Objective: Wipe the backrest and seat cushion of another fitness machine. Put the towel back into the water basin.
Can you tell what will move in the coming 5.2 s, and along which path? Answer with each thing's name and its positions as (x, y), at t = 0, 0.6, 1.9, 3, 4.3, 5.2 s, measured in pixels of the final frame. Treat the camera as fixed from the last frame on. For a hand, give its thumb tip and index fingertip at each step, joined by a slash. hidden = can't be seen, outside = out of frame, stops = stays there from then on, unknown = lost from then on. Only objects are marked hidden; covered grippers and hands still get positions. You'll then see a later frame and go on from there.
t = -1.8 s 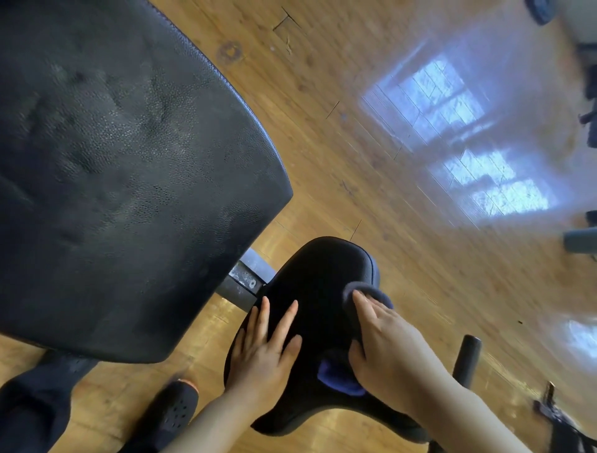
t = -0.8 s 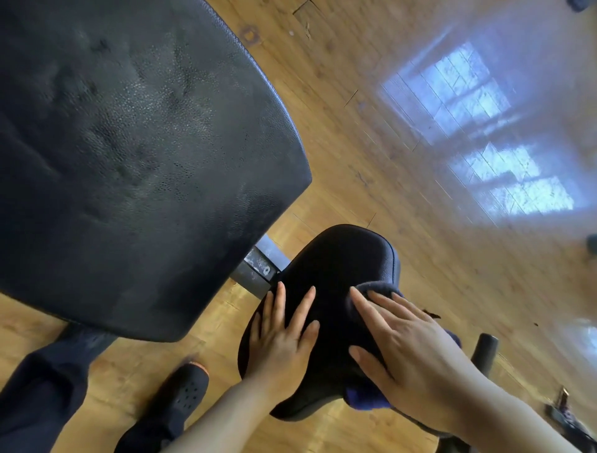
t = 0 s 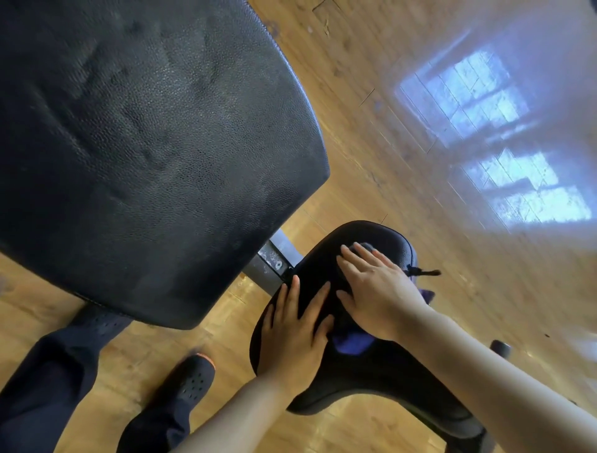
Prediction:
blue and dark gray towel: (356, 331) (360, 296) hidden hidden hidden hidden
left hand: (330, 321)/(328, 279) (319, 265)/(322, 232) unknown
right hand: (333, 279)/(333, 240) (353, 279)/(349, 249) unknown

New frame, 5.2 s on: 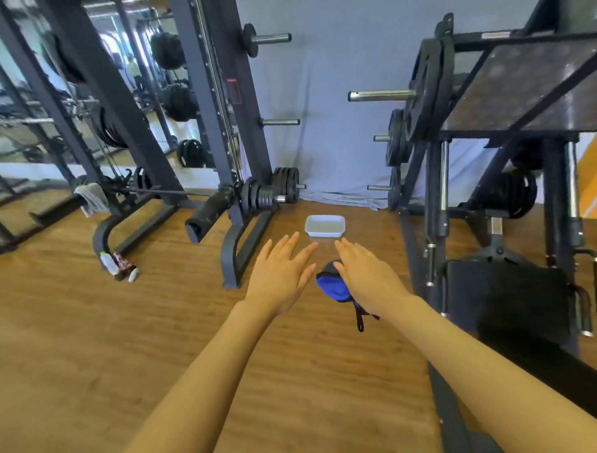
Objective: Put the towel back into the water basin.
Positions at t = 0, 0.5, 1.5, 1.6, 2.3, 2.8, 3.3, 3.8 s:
blue and dark gray towel: (336, 283) (274, 182) (289, 146) (293, 144) (304, 147) (314, 165) (324, 208) (325, 227)
left hand: (313, 263)/(313, 238) (262, 170)/(264, 159) (283, 136)/(287, 131) (287, 134)/(290, 129) (299, 137)/(300, 134) (309, 157)/(310, 154) (318, 200)/(318, 196) (320, 220)/(321, 216)
right hand: (335, 260)/(337, 237) (275, 170)/(276, 159) (290, 138)/(294, 134) (293, 137)/(297, 133) (305, 141)/(307, 138) (315, 161)/(318, 158) (325, 206)/(326, 202) (325, 224)/(326, 222)

